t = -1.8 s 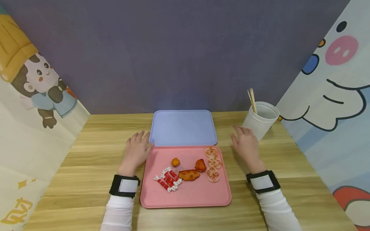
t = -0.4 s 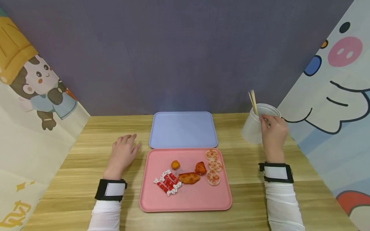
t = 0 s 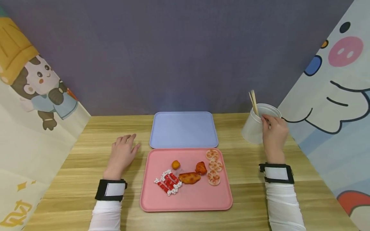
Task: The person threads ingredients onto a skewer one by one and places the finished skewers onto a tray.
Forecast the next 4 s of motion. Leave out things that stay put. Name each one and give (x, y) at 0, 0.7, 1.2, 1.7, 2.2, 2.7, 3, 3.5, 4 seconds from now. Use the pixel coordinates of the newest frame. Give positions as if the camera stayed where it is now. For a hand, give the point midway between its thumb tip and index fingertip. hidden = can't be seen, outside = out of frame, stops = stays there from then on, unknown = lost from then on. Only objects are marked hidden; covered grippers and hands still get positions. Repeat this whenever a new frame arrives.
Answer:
wooden skewer: hidden hidden hidden hidden hidden (235, 123) (216, 130) (202, 135) (201, 135)
left hand: (137, 140) (138, 139) (146, 134) (155, 132) (168, 130) (184, 130) (192, 132) (198, 136) (196, 139)
right hand: (268, 116) (269, 115) (274, 110) (282, 110) (281, 116) (246, 119) (229, 124) (217, 128) (218, 128)

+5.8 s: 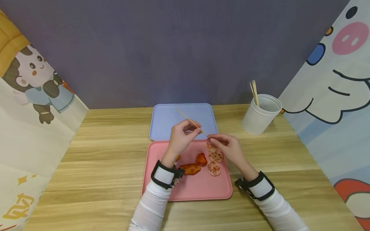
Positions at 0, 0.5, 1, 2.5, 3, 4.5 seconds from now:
wooden skewer: (196, 126) (195, 125) (198, 124) (217, 124) (217, 124) (205, 122)
lotus root slice: (214, 169) (214, 169) (214, 169) (214, 169) (217, 170) (179, 129)
left hand: (202, 129) (203, 129) (208, 139) (219, 170) (220, 169) (182, 128)
right hand: (212, 139) (215, 140) (220, 137) (240, 137) (240, 137) (231, 129)

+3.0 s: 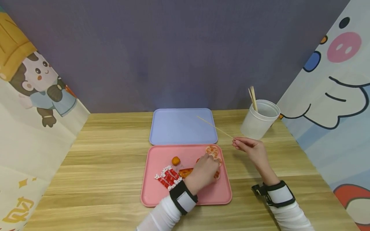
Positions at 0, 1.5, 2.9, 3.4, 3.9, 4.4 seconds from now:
wooden skewer: (217, 128) (205, 126) (204, 129) stops
lotus root slice: (216, 174) (179, 132) (166, 121) (168, 121) stops
left hand: (219, 173) (182, 132) (166, 119) (168, 119) stops
right hand: (239, 141) (230, 133) (230, 136) stops

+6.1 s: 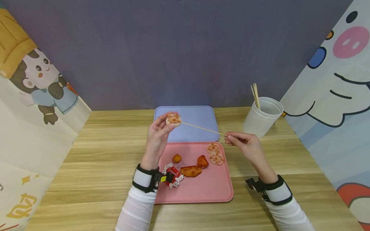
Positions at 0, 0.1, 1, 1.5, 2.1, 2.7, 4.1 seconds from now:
lotus root slice: (173, 120) (174, 121) (172, 121) (172, 121) (171, 120) (172, 122) (181, 125)
left hand: (174, 118) (174, 118) (172, 119) (171, 119) (170, 119) (173, 120) (182, 124)

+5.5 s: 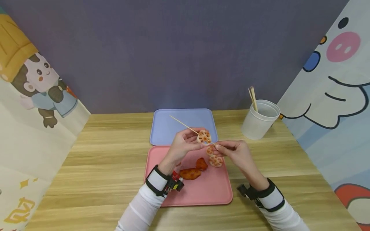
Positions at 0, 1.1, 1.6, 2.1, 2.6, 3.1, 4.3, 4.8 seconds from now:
wooden skewer: (193, 130) (204, 128) (217, 127) (225, 125) (225, 125) (225, 124) (214, 120) (208, 120)
lotus root slice: (204, 137) (219, 137) (231, 135) (238, 135) (238, 135) (238, 134) (228, 128) (222, 128)
lotus root slice: (216, 161) (216, 161) (216, 161) (216, 161) (216, 161) (216, 162) (200, 133) (186, 124)
left hand: (205, 138) (214, 145) (220, 155) (220, 162) (222, 163) (222, 164) (203, 133) (190, 125)
right hand: (218, 146) (231, 142) (242, 141) (250, 140) (250, 141) (250, 141) (237, 134) (232, 133)

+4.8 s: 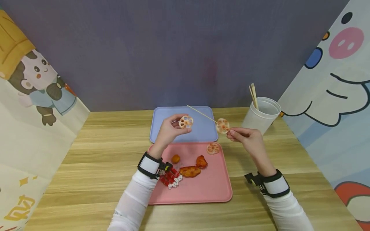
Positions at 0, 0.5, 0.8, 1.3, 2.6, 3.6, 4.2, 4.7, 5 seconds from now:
wooden skewer: (208, 117) (203, 116) (201, 119) (199, 122) (198, 124) (198, 124) (198, 125) stops
lotus root slice: (223, 126) (218, 125) (217, 127) (216, 131) (215, 133) stops
lotus root slice: (186, 123) (172, 114) (168, 113) (167, 113) (168, 114) (169, 114) (171, 116) stops
left hand: (190, 123) (176, 115) (172, 113) (170, 113) (171, 114) (172, 115) (175, 118) stops
right hand: (232, 131) (228, 129) (227, 131) (227, 135) (227, 136) stops

